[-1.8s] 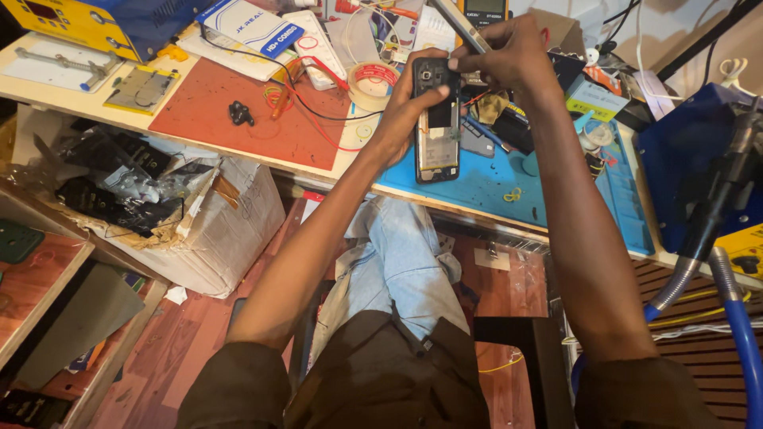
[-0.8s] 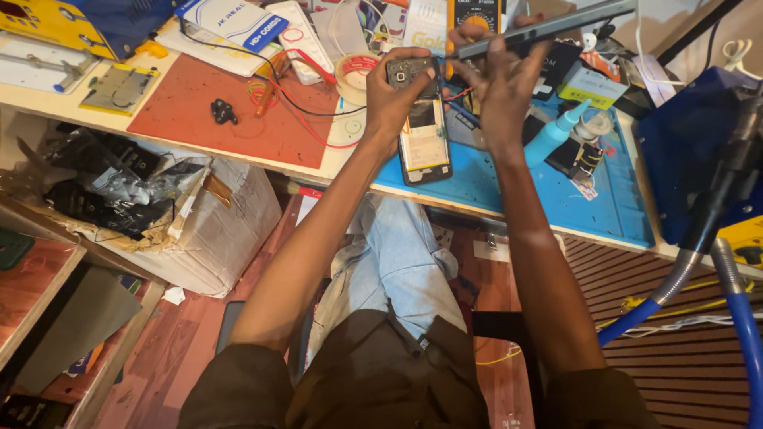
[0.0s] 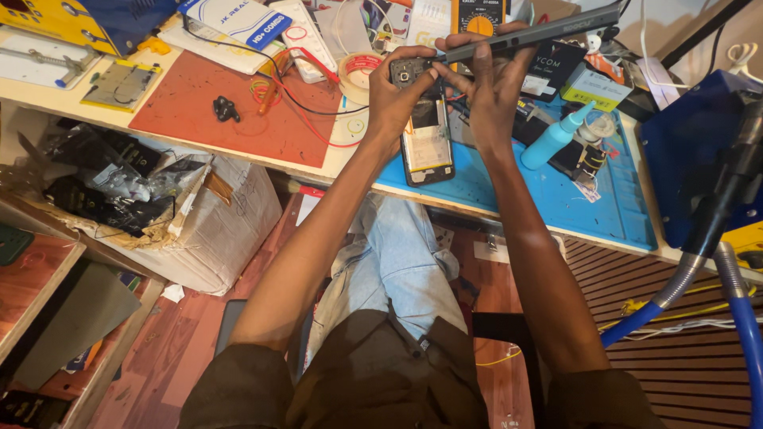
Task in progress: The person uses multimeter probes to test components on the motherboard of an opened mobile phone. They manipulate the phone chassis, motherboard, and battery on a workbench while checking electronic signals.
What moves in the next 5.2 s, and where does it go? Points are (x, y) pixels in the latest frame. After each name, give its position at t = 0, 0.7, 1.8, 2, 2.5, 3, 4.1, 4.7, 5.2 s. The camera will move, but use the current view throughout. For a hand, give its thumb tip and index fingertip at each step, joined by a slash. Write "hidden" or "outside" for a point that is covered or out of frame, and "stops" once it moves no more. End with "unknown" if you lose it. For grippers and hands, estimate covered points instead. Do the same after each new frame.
opened black smartphone: (423, 123) (423, 124) (425, 124) (425, 124) (423, 124) (422, 123) (422, 124) (406, 112) (409, 115)
gray electric screwdriver: (532, 35) (519, 36) (528, 31) (528, 31) (523, 32) (478, 23) (476, 22) (474, 42) (458, 98)
left hand: (436, 74)/(432, 55) (433, 74)/(428, 56) (436, 74)/(434, 56) (437, 74)/(435, 56) (435, 74)/(432, 56) (434, 78)/(430, 58) (434, 79)/(431, 59) (409, 75)/(403, 51) (408, 76)/(412, 63)
right hand: (485, 46)/(501, 25) (466, 47)/(486, 28) (476, 45)/(494, 26) (476, 45)/(494, 26) (469, 46)/(489, 27) (452, 39)/outside (450, 36)/(491, 0) (479, 85)/(486, 76) (457, 119)/(469, 114)

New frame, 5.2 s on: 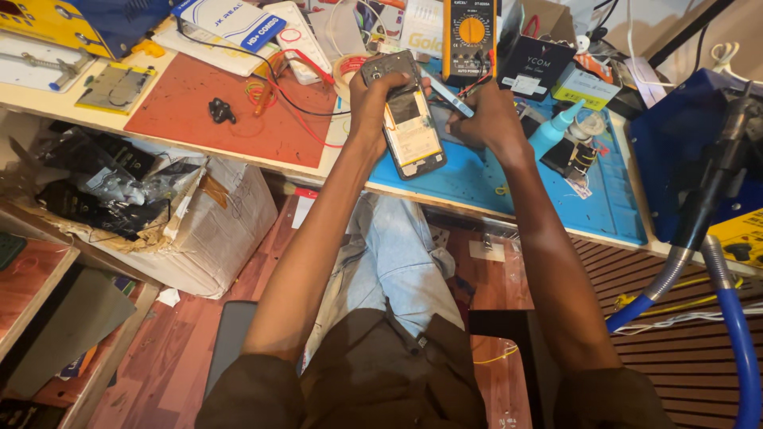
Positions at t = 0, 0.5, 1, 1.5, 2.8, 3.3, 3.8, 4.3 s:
opened black smartphone: (405, 116) (406, 112) (419, 114) (424, 116) (421, 119) (413, 119) stops
gray electric screwdriver: (453, 99) (456, 115) (478, 32) (481, 34) (477, 40) (539, 38) (530, 46) (530, 43)
left hand: (404, 77)/(408, 64) (404, 71)/(411, 41) (424, 92)/(427, 43) (439, 97)/(437, 48) (410, 51)/(434, 48) (377, 43)/(424, 45) stops
right hand: (452, 119)/(464, 115) (453, 126)/(467, 121) (457, 60)/(453, 58) (454, 60)/(453, 55) (447, 71)/(445, 63) (494, 50)/(507, 31) (479, 53)/(499, 37) (474, 51)/(498, 36)

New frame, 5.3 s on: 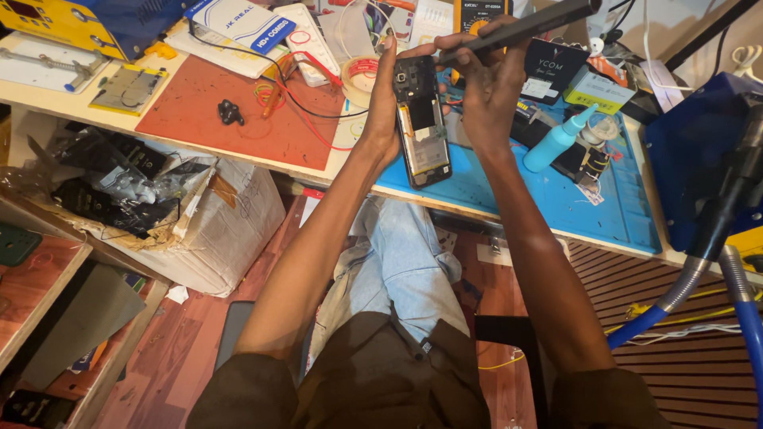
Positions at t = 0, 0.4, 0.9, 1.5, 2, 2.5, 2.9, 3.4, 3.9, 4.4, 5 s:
opened black smartphone: (422, 123) (420, 123) (421, 125) (407, 112) (394, 97) (398, 103) (399, 103) (401, 103) (403, 107) (414, 102) (417, 111)
gray electric screwdriver: (525, 27) (522, 27) (518, 26) (539, 37) (482, 101) (480, 109) (471, 115) (473, 112) (469, 112) (508, 48) (465, 52)
light blue squeeze bottle: (556, 142) (556, 142) (556, 142) (556, 142) (599, 161) (595, 202) stops
left hand: (385, 42)/(433, 47) (381, 46)/(431, 50) (381, 48)/(433, 55) (377, 21)/(417, 39) (396, 43)/(414, 54) (400, 46)/(415, 53) (384, 18)/(420, 54) (365, 9)/(427, 52) (374, 13)/(427, 53) (389, 7)/(453, 61) (393, 16)/(453, 61)
right hand: (461, 47)/(485, 29) (461, 48)/(486, 27) (455, 48)/(479, 29) (511, 48)/(523, 26) (483, 118)/(493, 105) (485, 130)/(492, 114) (486, 136)/(484, 118) (480, 134)/(486, 116) (484, 135)/(494, 134) (483, 79)/(484, 77) (467, 66)/(468, 60)

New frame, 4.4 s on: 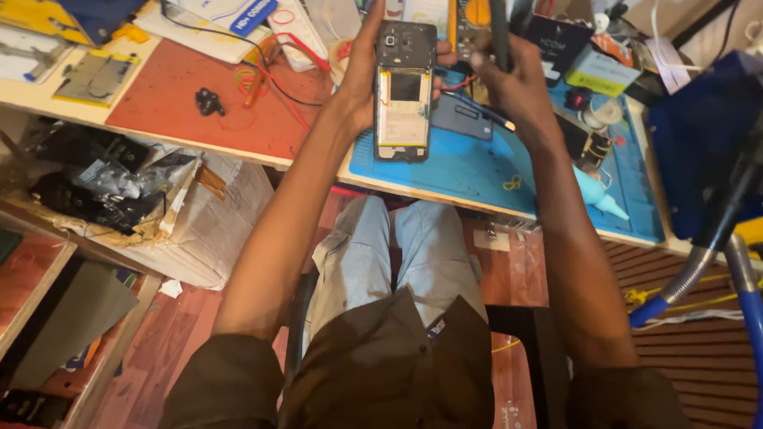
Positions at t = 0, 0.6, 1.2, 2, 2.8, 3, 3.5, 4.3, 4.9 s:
opened black smartphone: (404, 92) (407, 102) (407, 99) (426, 58) (431, 21) (430, 20) (431, 22) (433, 33) (405, 25)
gray electric screwdriver: (501, 33) (456, 38) (459, 41) (503, 32) (479, 47) (475, 47) (459, 62) (481, 54) (540, 31)
left hand: outside/(444, 49) (379, 1)/(444, 49) (397, 33)/(442, 57) (419, 64)/(407, 17) (417, 67)/outside (416, 72)/outside (420, 74)/outside (427, 86)/(428, 7) (415, 79)/outside
right hand: (476, 67)/(477, 64) (459, 53)/(460, 47) (459, 55)/(461, 48) (471, 51)/(470, 47) (447, 72)/(448, 61) (447, 75)/(447, 64) (445, 81)/(447, 66) (458, 86)/(452, 63) (516, 33)/(529, 10)

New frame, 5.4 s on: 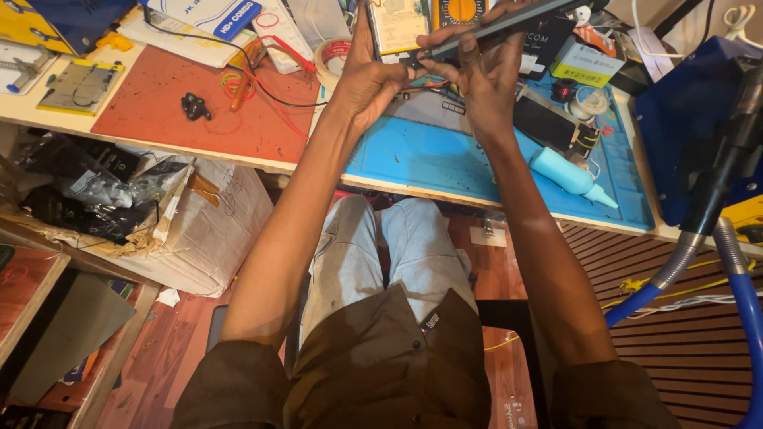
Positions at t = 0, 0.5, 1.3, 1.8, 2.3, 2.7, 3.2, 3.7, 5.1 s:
opened black smartphone: (397, 17) (397, 18) (399, 19) (401, 20) (402, 21) (404, 21) (405, 22) (379, 19) (406, 33)
gray electric screwdriver: (507, 24) (506, 26) (502, 26) (508, 30) (506, 31) (506, 29) (498, 28) (455, 62) (473, 46)
left hand: (405, 81)/outside (405, 81)/outside (406, 81)/outside (364, 8)/(414, 3) (357, 9)/(415, 6) (359, 8)/(416, 7) (373, 13)/outside (388, 60)/outside (436, 63)/(433, 56)
right hand: (468, 35)/(482, 18) (456, 42)/(473, 23) (451, 47)/(470, 27) (444, 50)/(464, 36) (442, 52)/(462, 36) (443, 51)/(463, 34) (448, 50)/(468, 29) (462, 84)/(467, 74) (448, 60)/(447, 61)

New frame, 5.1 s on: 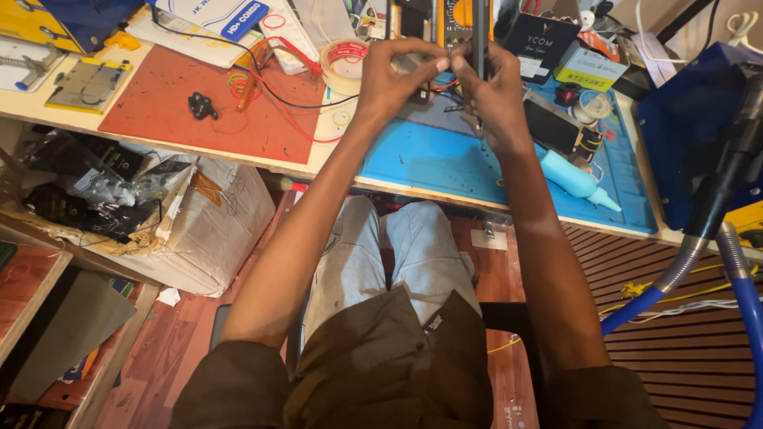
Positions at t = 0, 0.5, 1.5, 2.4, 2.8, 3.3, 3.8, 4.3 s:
opened black smartphone: (410, 33) (410, 33) (421, 33) (421, 48) (417, 26) (414, 26) (417, 36) (415, 29)
gray electric screwdriver: (479, 45) (472, 43) (469, 51) (452, 59) (437, 71) (433, 76) (430, 91) (445, 78)
left hand: (442, 62)/(439, 54) (444, 57)/(445, 53) (443, 58)/(445, 54) (432, 47)/(441, 47) (389, 10)/(418, 3) (365, 3)/(422, 3) (376, 10)/(429, 12) (367, 5)/(426, 13)
right hand: (454, 59)/(454, 60) (451, 48)/(455, 44) (449, 55)/(456, 47) (451, 63)/(456, 43) (437, 76)/(434, 58) (427, 86)/(423, 74) (436, 89)/(425, 77) (427, 90)/(429, 75)

